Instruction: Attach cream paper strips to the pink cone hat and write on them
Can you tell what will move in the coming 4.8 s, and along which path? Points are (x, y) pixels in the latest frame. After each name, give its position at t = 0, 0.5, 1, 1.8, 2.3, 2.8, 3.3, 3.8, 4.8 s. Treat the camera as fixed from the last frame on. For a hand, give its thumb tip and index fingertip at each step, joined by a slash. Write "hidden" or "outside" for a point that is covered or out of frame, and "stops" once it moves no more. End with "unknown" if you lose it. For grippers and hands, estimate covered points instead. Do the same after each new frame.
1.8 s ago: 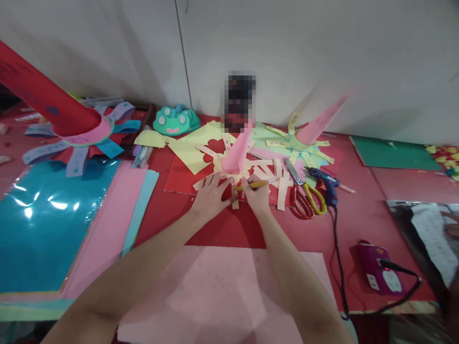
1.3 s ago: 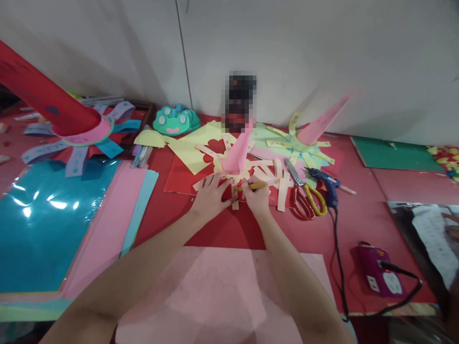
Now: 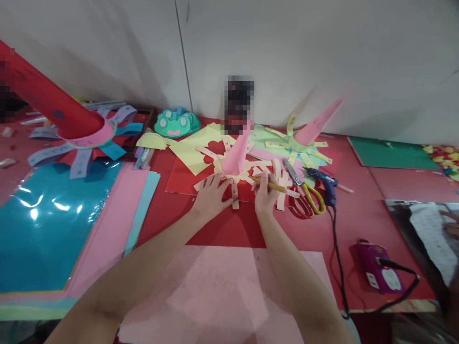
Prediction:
pink cone hat with cream paper strips: (235, 159) (235, 159) (235, 159) (235, 159) (235, 159) (240, 151) (240, 150) (243, 150) (248, 138)
yellow marker pen: (275, 187) (259, 188) (255, 188) (274, 183) (284, 193) (283, 193) (294, 197) (278, 191) hidden
left hand: (232, 196)/(231, 181) (233, 196)/(231, 181) (232, 197)/(232, 181) (234, 195)/(231, 181) (224, 175)/(224, 168) (240, 162)/(232, 152) (241, 159)/(239, 141) (249, 165)/(240, 140) (250, 155)/(251, 123)
right hand: (264, 172)/(257, 179) (241, 178)/(249, 191) (240, 180)/(249, 192) (258, 171)/(259, 182) (274, 178)/(269, 177) (275, 177)/(269, 176) (293, 178)/(286, 172) (270, 177)/(269, 173) unknown

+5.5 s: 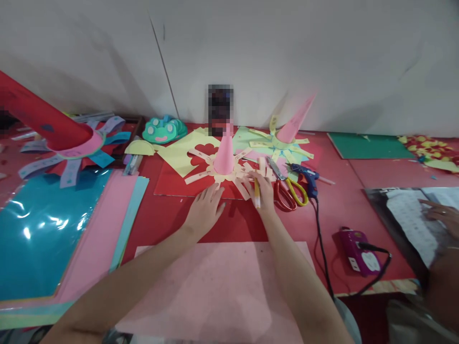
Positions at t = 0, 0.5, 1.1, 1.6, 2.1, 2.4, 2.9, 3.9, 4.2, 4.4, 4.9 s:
yellow marker pen: (257, 191) (248, 194) (256, 183) (247, 179) (237, 182) (237, 182) (238, 182) (239, 180) (236, 181) stops
right hand: (246, 179)/(247, 173) (242, 182)/(240, 176) (245, 171)/(234, 177) (237, 170)/(232, 181) (225, 174)/(224, 186) (225, 174)/(224, 185) (226, 173)/(224, 183) (224, 171)/(230, 180) (222, 175)/(227, 183) stops

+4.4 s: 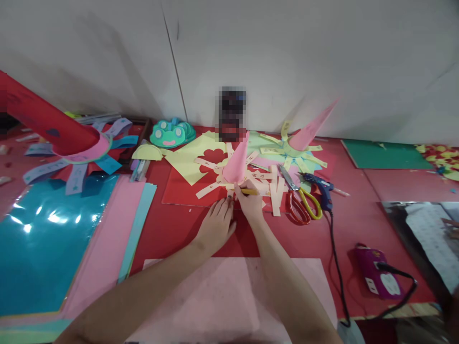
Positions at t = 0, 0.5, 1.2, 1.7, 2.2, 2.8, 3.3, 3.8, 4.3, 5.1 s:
pink cone hat with cream paper strips: (237, 166) (237, 166) (237, 166) (237, 166) (237, 166) (237, 166) (237, 166) (237, 166) (236, 160) (226, 148)
yellow marker pen: (248, 191) (248, 192) (261, 203) (254, 202) (254, 202) (251, 204) (290, 206) (300, 198) (300, 200) (280, 192)
left hand: (233, 218)/(232, 202) (233, 218)/(233, 202) (225, 228)/(232, 211) (224, 230)/(231, 212) (225, 230)/(232, 212) (225, 230)/(232, 213) (225, 228)/(232, 210) (221, 186)/(222, 183) (238, 173)/(228, 158) (230, 158)/(222, 137)
right hand: (235, 184)/(239, 192) (235, 185)/(239, 194) (246, 190)/(247, 201) (239, 193)/(244, 203) (239, 193)/(244, 202) (238, 193)/(242, 204) (281, 188)/(278, 195) (297, 184)/(293, 184) (296, 182)/(291, 183) (279, 182)/(275, 179)

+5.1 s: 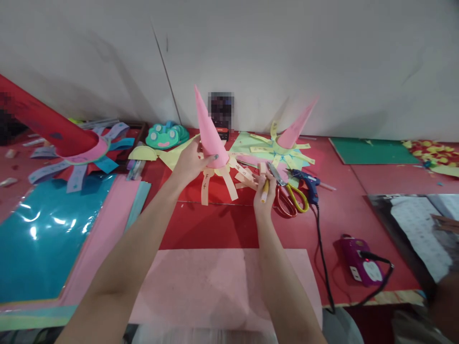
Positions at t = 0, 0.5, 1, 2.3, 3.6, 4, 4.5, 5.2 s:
pink cone hat with cream paper strips: (214, 147) (219, 145) hidden (224, 165) stops
yellow marker pen: (266, 187) (269, 189) (266, 188) (247, 189) (239, 190) (241, 189) (253, 193) (213, 229)
left hand: (217, 156)/(210, 137) (220, 154)/(214, 127) unknown
right hand: (264, 177)/(262, 175) (267, 176)/(266, 174) (263, 176)/(262, 175) (234, 180)/(234, 188) (228, 182)/(231, 193) (230, 182)/(232, 192) (241, 179)/(241, 188) (195, 214)/(191, 215)

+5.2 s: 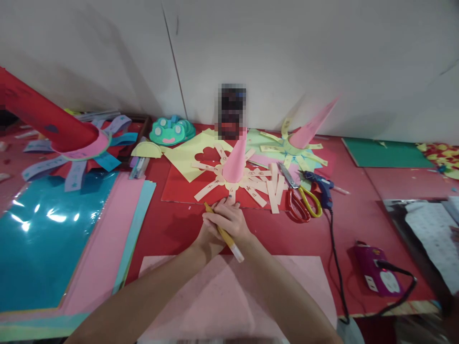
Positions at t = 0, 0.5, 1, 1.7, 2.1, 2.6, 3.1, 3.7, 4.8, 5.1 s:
yellow marker pen: (225, 235) (227, 227) (227, 222) (228, 221) (228, 221) (265, 198) (261, 198) (241, 198) (248, 193) (249, 193)
left hand: (238, 212)/(239, 200) (234, 207)/(235, 194) (230, 202)/(232, 194) (233, 201)/(238, 198) (226, 203)/(232, 195) (233, 218)/(235, 201) (228, 211)/(230, 203) stops
right hand: (206, 218)/(201, 219) (209, 210)/(205, 212) (210, 207)/(207, 210) (211, 207)/(208, 209) (211, 206)/(208, 210) (249, 182)/(247, 195) (245, 182)/(244, 188) (237, 185)/(236, 180) (236, 183)/(241, 193) (237, 184)/(241, 195)

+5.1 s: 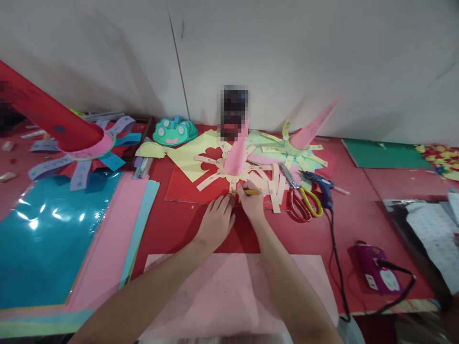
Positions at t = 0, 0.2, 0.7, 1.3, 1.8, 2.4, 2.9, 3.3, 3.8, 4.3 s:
pink cone hat with cream paper strips: (236, 160) (236, 160) (236, 160) (236, 160) (236, 160) (237, 158) (240, 142) (239, 146) (238, 154) hidden
yellow marker pen: (252, 192) (252, 192) (260, 191) (262, 192) (262, 194) (253, 169) (248, 159) (248, 157) (246, 164) hidden
right hand: (239, 184)/(244, 194) (238, 184)/(243, 194) (247, 180)/(250, 192) (252, 178)/(251, 187) (251, 181)/(250, 181) (240, 164)/(251, 153) (236, 147)/(243, 137) (234, 152)/(241, 141) (233, 159)/(241, 147) unknown

